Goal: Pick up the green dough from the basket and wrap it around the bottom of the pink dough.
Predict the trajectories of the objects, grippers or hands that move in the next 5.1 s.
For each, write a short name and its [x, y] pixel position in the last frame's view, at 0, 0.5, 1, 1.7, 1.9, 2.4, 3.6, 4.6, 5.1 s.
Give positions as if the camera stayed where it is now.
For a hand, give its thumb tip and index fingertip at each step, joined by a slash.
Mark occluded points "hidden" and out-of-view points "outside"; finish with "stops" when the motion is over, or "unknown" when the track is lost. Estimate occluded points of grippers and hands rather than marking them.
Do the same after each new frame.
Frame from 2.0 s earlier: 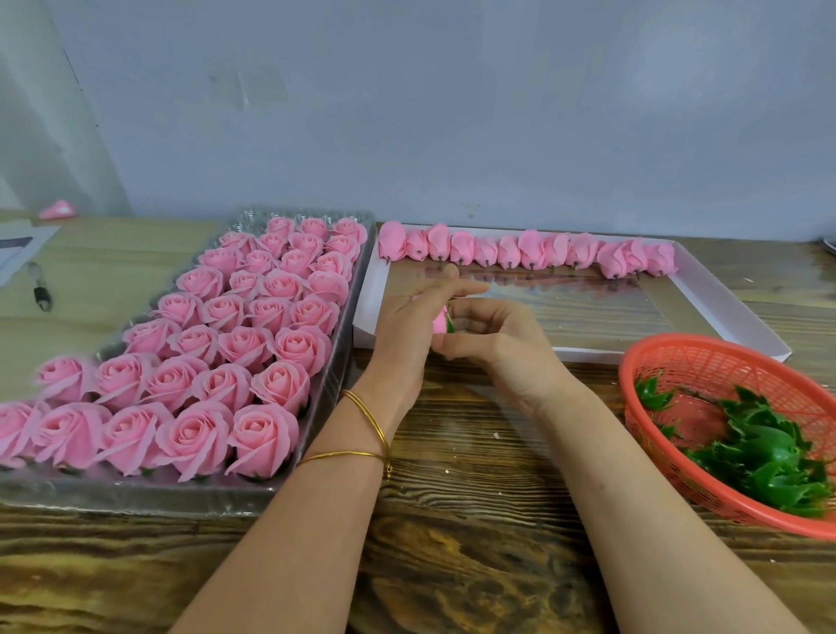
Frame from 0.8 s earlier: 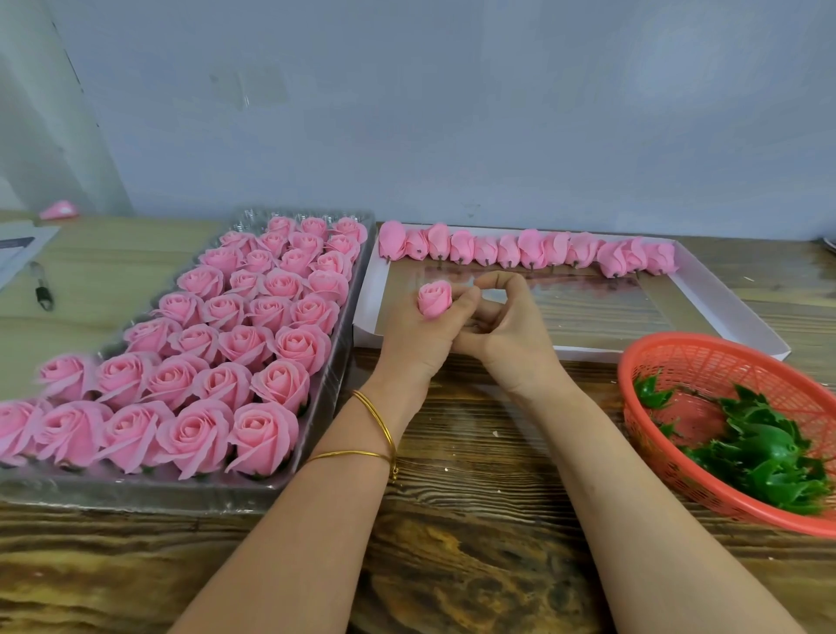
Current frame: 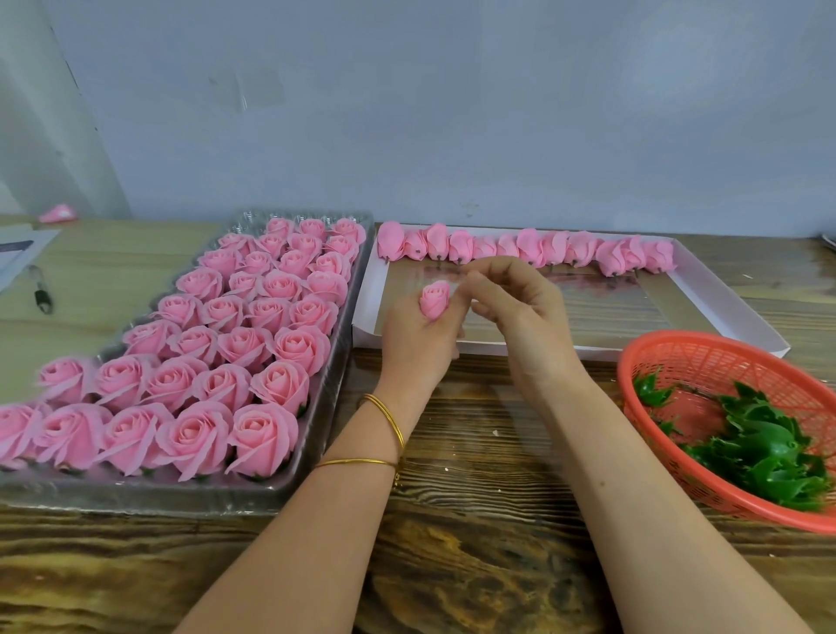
pink dough rose with green base: [435, 299] [439, 302] [443, 304] [466, 322] [466, 324] [459, 319] [449, 311] [448, 310] [438, 307]
right hand: [463, 282]/[464, 275] [416, 280]/[404, 301] [404, 299]/[399, 302] [467, 280]/[444, 294] [461, 288]/[446, 302] [449, 317]/[432, 299] [449, 300]/[421, 285] [417, 305]/[412, 291] [409, 308]/[412, 283]

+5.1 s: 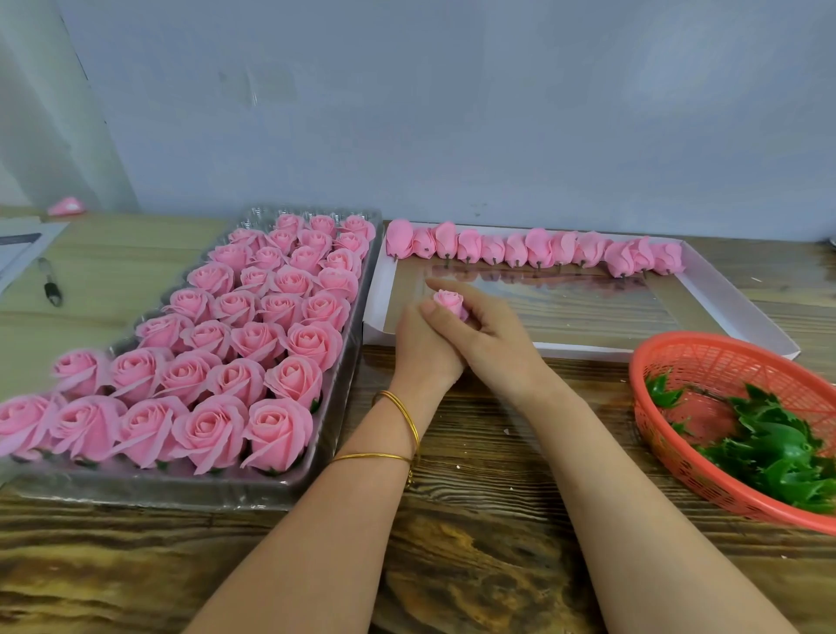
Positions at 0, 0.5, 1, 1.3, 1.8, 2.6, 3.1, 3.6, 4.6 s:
pink dough rose with green base: [449, 305] [450, 304] [458, 309] [464, 312] [456, 308] [451, 305] [465, 315] [462, 312] [455, 307]
left hand: [458, 305]/[474, 320] [459, 305]/[470, 325] [485, 324]/[494, 313] [495, 333]/[498, 323] [498, 324]/[503, 297] [504, 327]/[510, 300] [497, 328]/[495, 325] [482, 308]/[498, 309] [474, 306]/[487, 315]
right hand: [421, 305]/[423, 280] [423, 307]/[425, 280] [464, 287]/[436, 283] [463, 283]/[444, 288] [460, 284]/[448, 293] [461, 310]/[451, 286] [453, 288]/[461, 297] [439, 303]/[447, 306] [433, 318]/[430, 288]

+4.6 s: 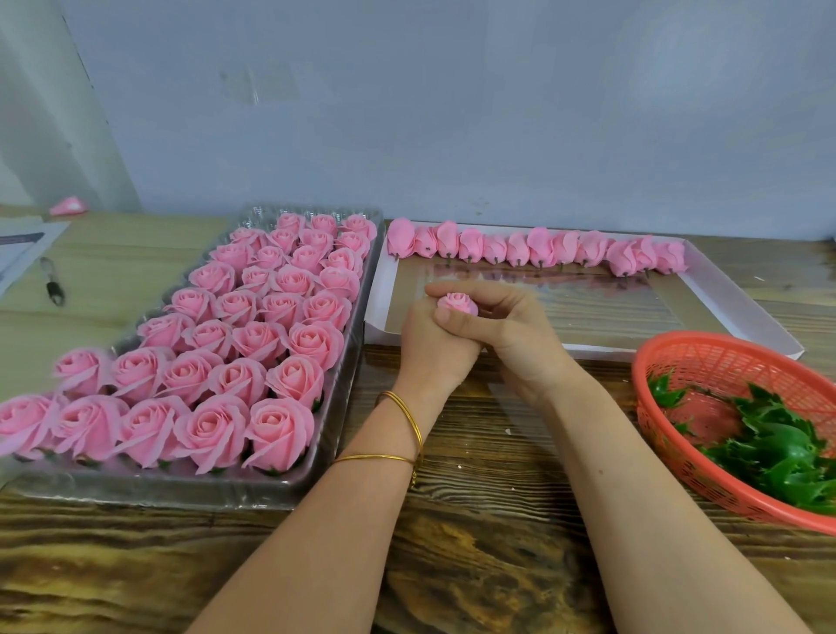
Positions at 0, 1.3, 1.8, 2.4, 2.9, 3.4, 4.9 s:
pink dough rose with green base: [457, 307] [478, 329] [480, 314] [484, 317] [496, 336] [491, 331] [466, 320]
left hand: [476, 306]/[489, 315] [518, 360]/[523, 321] [518, 347]/[523, 320] [518, 348]/[516, 320] [516, 381]/[510, 350] [513, 381]/[505, 359] [502, 329]/[508, 317]
right hand: [435, 317]/[432, 287] [447, 298]/[440, 304] [439, 314]/[434, 297] [441, 328]/[430, 304] [478, 291]/[471, 317] [476, 265]/[439, 331] [447, 304]/[437, 290]

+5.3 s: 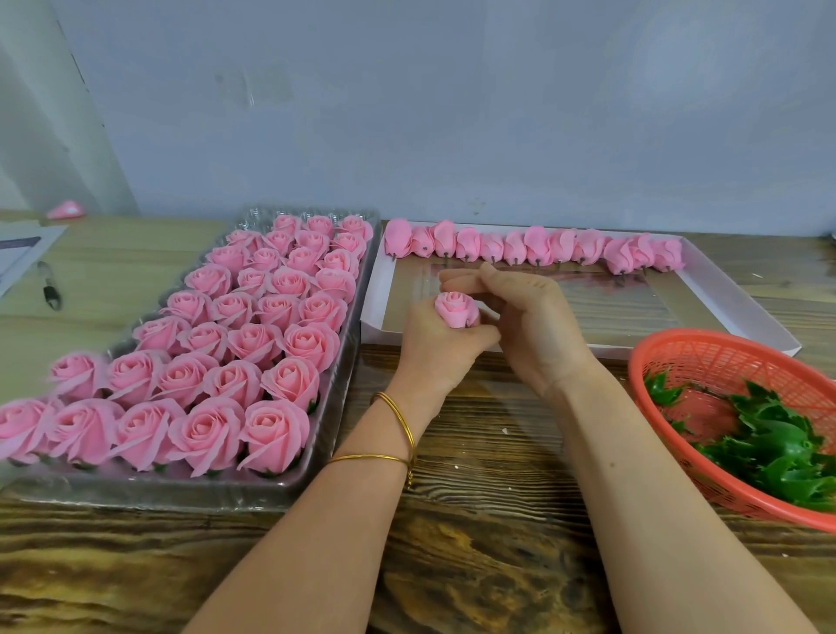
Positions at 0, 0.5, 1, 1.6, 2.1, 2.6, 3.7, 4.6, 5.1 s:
pink dough rose with green base: [456, 310] [452, 308] [458, 319] [466, 312] [468, 310] [472, 321] [471, 324] [470, 313] [474, 314]
left hand: [493, 332]/[501, 315] [497, 329]/[501, 286] [483, 321]/[484, 318] [462, 302]/[477, 299] [486, 320]/[496, 328] [504, 349]/[485, 330] [493, 333]/[502, 337] [477, 299]/[487, 310] [479, 324]/[483, 334]
right hand: [476, 272]/[449, 286] [461, 276]/[432, 286] [450, 284]/[455, 305] [438, 301]/[445, 304] [427, 317]/[432, 299] [468, 281]/[445, 299] [464, 264]/[433, 292] [425, 303]/[425, 287] [423, 321]/[423, 287]

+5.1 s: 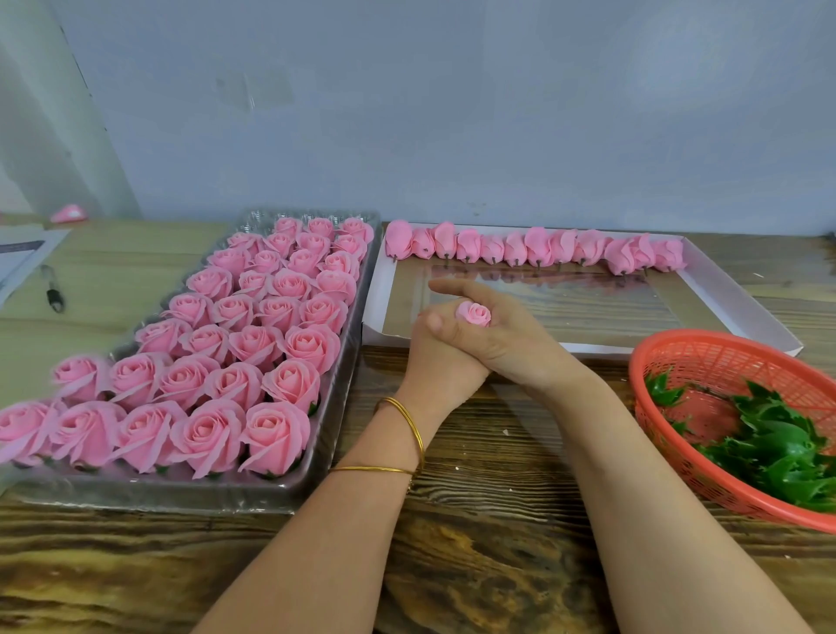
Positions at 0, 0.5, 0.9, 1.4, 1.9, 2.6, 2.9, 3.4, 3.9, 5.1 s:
pink dough rose with green base: [474, 315] [467, 317] [461, 321] [468, 310] [460, 307] [426, 294] [424, 294] [431, 296] [436, 298] [447, 310]
left hand: [480, 325]/[484, 335] [498, 334]/[499, 317] [495, 331]/[499, 316] [483, 319]/[492, 328] [472, 309]/[482, 304] [473, 290]/[464, 295] [475, 284]/[455, 285] [480, 300]/[470, 299] [484, 298]/[471, 280] [468, 295]/[473, 279]
right hand: [423, 323]/[423, 288] [458, 273]/[434, 284] [440, 293]/[430, 303] [432, 315]/[428, 299] [433, 320]/[430, 289] [480, 318]/[446, 284] [446, 334]/[433, 290] [445, 337]/[439, 284] [448, 341]/[438, 281] [461, 326]/[468, 250]

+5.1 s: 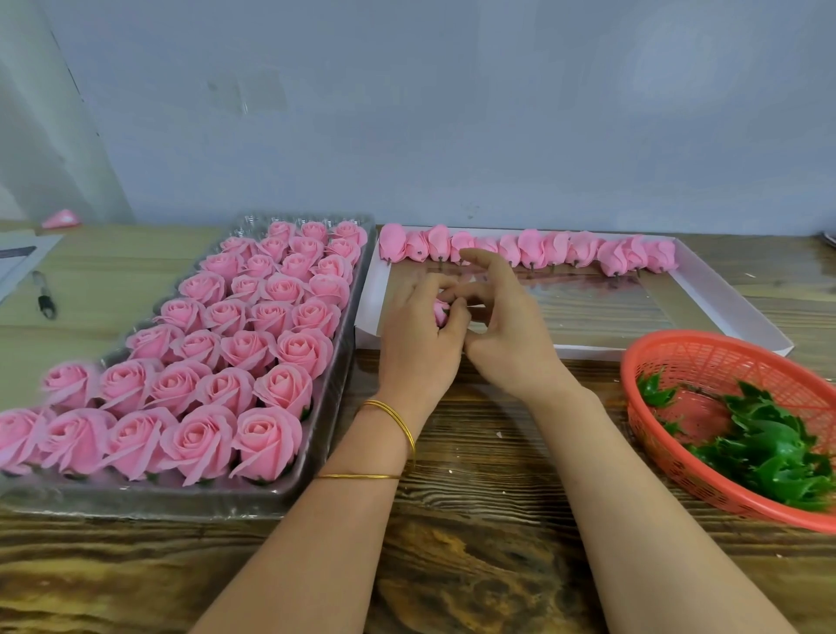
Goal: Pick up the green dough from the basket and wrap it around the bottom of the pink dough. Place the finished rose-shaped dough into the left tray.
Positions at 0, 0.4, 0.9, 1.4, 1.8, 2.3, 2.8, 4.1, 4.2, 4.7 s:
pink dough rose with green base: [440, 312] [440, 312] [436, 271] [217, 165] [108, 285] [109, 341] [124, 341] hidden hidden hidden
left hand: [461, 298]/[466, 282] [452, 296]/[462, 282] [445, 250]/[451, 260] [259, 158]/[274, 171] [108, 318]/[112, 309] [111, 361]/[116, 354] [111, 358]/[118, 349] [119, 362]/[134, 324] [124, 357]/[134, 320] [339, 170]/[332, 155]
right hand: [455, 329]/[460, 253] [444, 323]/[459, 265] [455, 327]/[469, 267] [463, 329]/[470, 270] [461, 329]/[468, 268] [457, 331]/[459, 276] [460, 330]/[453, 287] [463, 323]/[449, 299] [463, 321]/[449, 297] [467, 317]/[454, 296]

